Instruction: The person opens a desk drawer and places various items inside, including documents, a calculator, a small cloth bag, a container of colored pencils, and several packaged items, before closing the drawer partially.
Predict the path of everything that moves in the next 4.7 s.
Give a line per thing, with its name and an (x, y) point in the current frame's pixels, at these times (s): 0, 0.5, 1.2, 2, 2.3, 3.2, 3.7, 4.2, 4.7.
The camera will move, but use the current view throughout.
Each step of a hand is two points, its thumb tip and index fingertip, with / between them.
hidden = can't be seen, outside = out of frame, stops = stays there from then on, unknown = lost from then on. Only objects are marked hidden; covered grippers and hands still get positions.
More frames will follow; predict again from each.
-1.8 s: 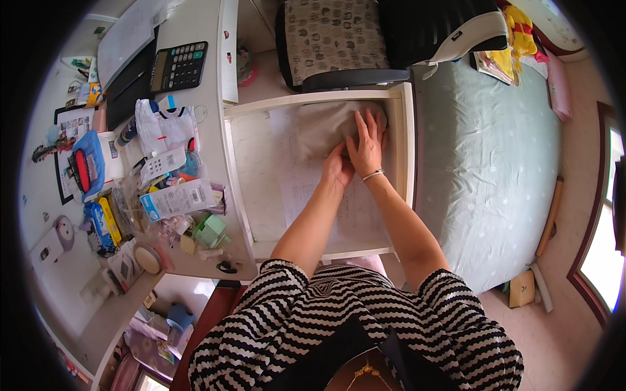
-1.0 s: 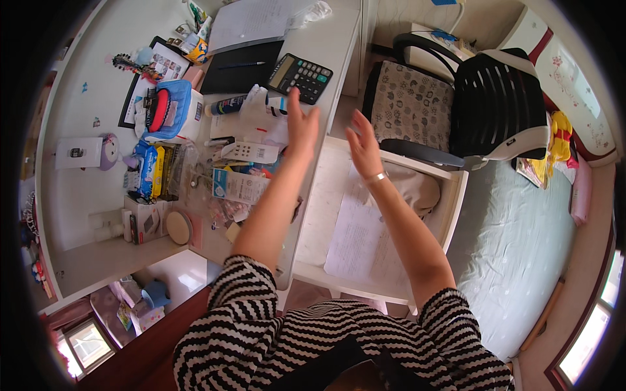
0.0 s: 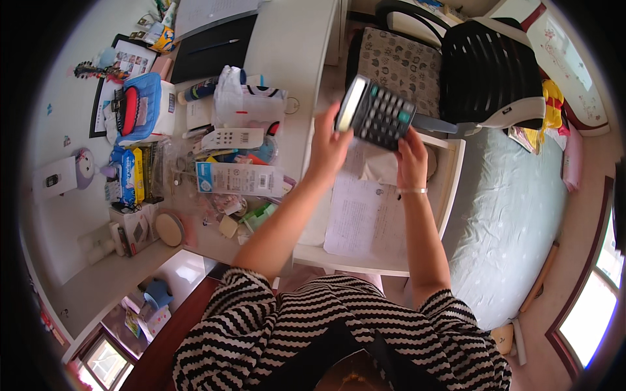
black calculator: (376, 113) (330, 146) (333, 144) (324, 154) stops
blue colored-pencil tube: (202, 90) (202, 90) (202, 90) (202, 90) (202, 90) (208, 71) (176, 58) (185, 114) (250, 204)
translucent tube cap: (183, 97) (183, 97) (183, 97) (183, 97) (183, 97) hidden hidden (187, 162) (218, 221)
blue pencil: (212, 46) (212, 46) (212, 46) (212, 46) (212, 46) (212, 46) (227, 50) (253, 58) (300, 168)
left hand: (346, 128)/(334, 103) (318, 163)/(301, 152) (323, 157)/(305, 151) (256, 112)/(241, 98) (216, 77)/(205, 58) (211, 89)/(204, 77) (183, 82)/(186, 81) (185, 117)/(216, 118) (274, 215)/(242, 178)
right hand: (398, 139)/(401, 123) (357, 157)/(355, 144) (348, 157)/(351, 148) (273, 107)/(277, 90) (229, 72)/(232, 55) (210, 68)/(204, 60) (237, 46)/(239, 41) (247, 71)/(237, 72) (295, 165)/(284, 178)

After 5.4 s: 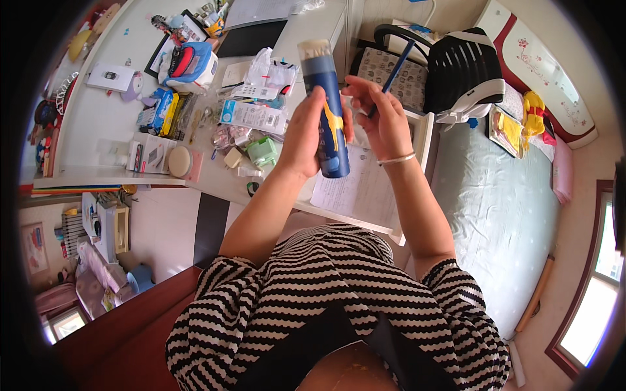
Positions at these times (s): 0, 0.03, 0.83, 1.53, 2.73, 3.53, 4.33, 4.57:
blue colored-pencil tube: (328, 117) (326, 115) (344, 130) (341, 136) (339, 131) (345, 139) stops
translucent tube cap: (315, 51) (311, 47) (356, 74) (368, 90) (325, 93) (334, 101) stops
blue pencil: (393, 76) (392, 78) (393, 64) (410, 71) (488, 99) (416, 76) (396, 82) (393, 87)
left hand: (318, 88)/(344, 103) (312, 84)/(342, 99) (360, 126)/(350, 118) (347, 135)/(350, 110) (353, 145)/(343, 111) (355, 154)/(348, 123) stops
right hand: (372, 86)/(352, 83) (372, 91)/(353, 88) (361, 74)/(342, 70) (380, 80)/(360, 79) (493, 108)/(475, 93) (420, 76)/(397, 80) (382, 94)/(373, 93) (379, 99)/(377, 95)

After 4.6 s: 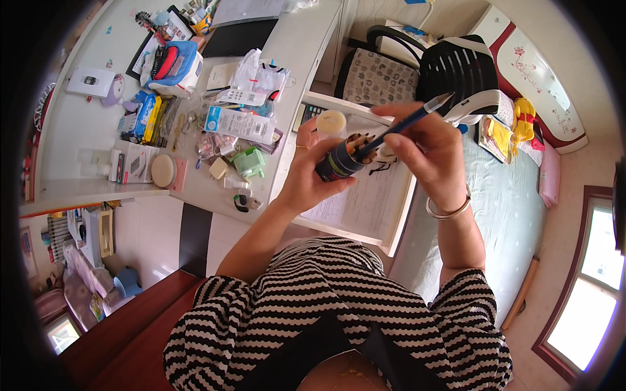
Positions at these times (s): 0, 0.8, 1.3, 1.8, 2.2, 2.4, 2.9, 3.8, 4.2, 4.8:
blue colored-pencil tube: (341, 160) (342, 158) (343, 157) (330, 168) (344, 168) (341, 167) (347, 161) (340, 151) (358, 178) (355, 179)
translucent tube cap: (331, 124) (334, 122) (334, 121) (360, 131) (413, 97) (424, 94) (401, 134) (418, 96) (393, 115) (390, 124)
blue pencil: (406, 123) (373, 136) (364, 140) hidden hidden hidden hidden hidden hidden hidden
left hand: (353, 182)/(348, 147) (357, 181)/(349, 141) (356, 180)/(350, 140) (327, 178)/(348, 141) (354, 181)/(356, 152) (354, 181)/(351, 156) (354, 185)/(350, 155) (356, 173)/(347, 148) (373, 185)/(368, 171) (372, 184)/(371, 172)
right hand: (388, 134)/(385, 127) (369, 149)/(378, 137) (378, 142)/(378, 112) (366, 137)/(353, 106) (432, 102)/(419, 68) (429, 103)/(426, 65) (401, 147)/(395, 111) (422, 110)/(414, 72) (416, 113)/(390, 99) (415, 121)/(397, 108)

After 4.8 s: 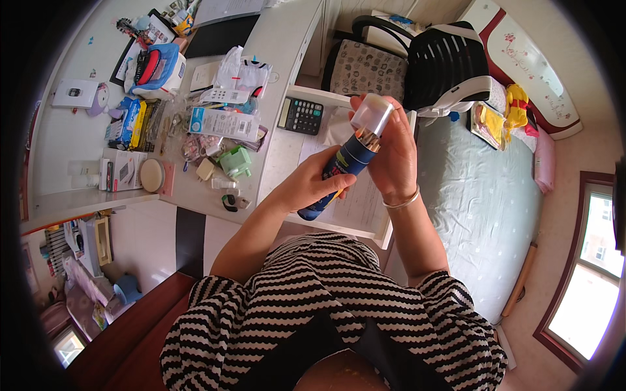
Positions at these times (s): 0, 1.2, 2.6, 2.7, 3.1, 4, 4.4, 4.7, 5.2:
black calculator: (301, 115) (301, 115) (301, 115) (301, 115) (298, 116) (292, 130) (291, 134) (297, 130) (297, 129)
blue colored-pencil tube: (339, 174) (342, 172) (330, 173) (325, 165) (322, 136) (304, 110) (311, 107) stops
translucent tube cap: (373, 114) (374, 129) (328, 139) (320, 132) (314, 113) (288, 103) (289, 100) (289, 100) hidden
left hand: (356, 179)/(356, 165) (354, 172)/(357, 165) (330, 162)/(329, 163) (322, 152)/(325, 156) (287, 134)/(281, 136) (298, 118)/(303, 119) (299, 109)/(304, 111) (306, 143)/(307, 140) (291, 146)/(288, 143)
right hand: (399, 110)/(380, 98) (388, 131)/(369, 111) (332, 156)/(341, 140) (326, 165)/(335, 146) (324, 156)/(331, 135) (314, 123)/(313, 110) (316, 126)/(313, 114) (322, 133)/(320, 119) (311, 148)/(313, 136)

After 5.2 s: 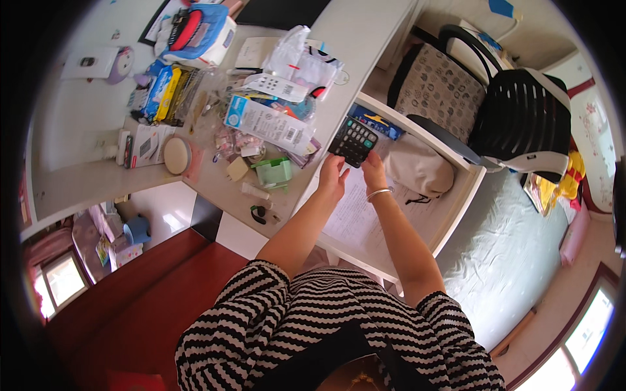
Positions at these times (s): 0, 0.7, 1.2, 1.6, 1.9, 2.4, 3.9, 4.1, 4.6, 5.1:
clear stationery packet with blue label: (269, 124) (269, 124) (267, 124) (272, 123) (262, 140) (265, 152) (364, 139) (363, 134) (366, 130) (370, 132)
left hand: (341, 159)/(338, 154) (310, 166)/(300, 145) (291, 154)/(290, 137) (296, 156)/(294, 138) (285, 161)/(285, 145) (275, 171)/(278, 161) (354, 145)/(354, 143) (352, 139)/(354, 138) (356, 142)/(355, 139) (359, 144)/(359, 136)
right hand: (361, 163)/(367, 149) (313, 148)/(321, 119) (316, 145)/(315, 128) (311, 144)/(313, 135) (303, 170)/(299, 165) (305, 185)/(309, 170) (389, 159)/(392, 148) (389, 156)/(393, 145) (384, 154)/(392, 141) (384, 152)/(390, 137)

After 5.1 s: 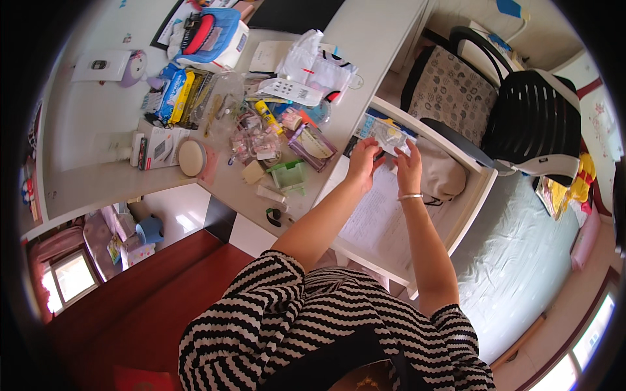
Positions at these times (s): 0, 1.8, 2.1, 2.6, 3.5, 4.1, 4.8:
flat white and blue Anker box: (270, 57) (301, 41) (302, 28) (301, 55) (392, 220) (372, 195) (337, 190)
left hand: (376, 147)/(375, 139) (266, 36)/(265, 30) (260, 35)/(258, 25) (256, 83)/(250, 51) (356, 210)/(355, 192) (343, 213)/(344, 209) (333, 237)/(335, 228)
right hand: (399, 155)/(406, 140) (347, 49)/(349, 42) (363, 34)/(358, 31) (382, 56)/(387, 43) (422, 241)/(427, 230) (402, 195)/(408, 184) (353, 178)/(353, 173)

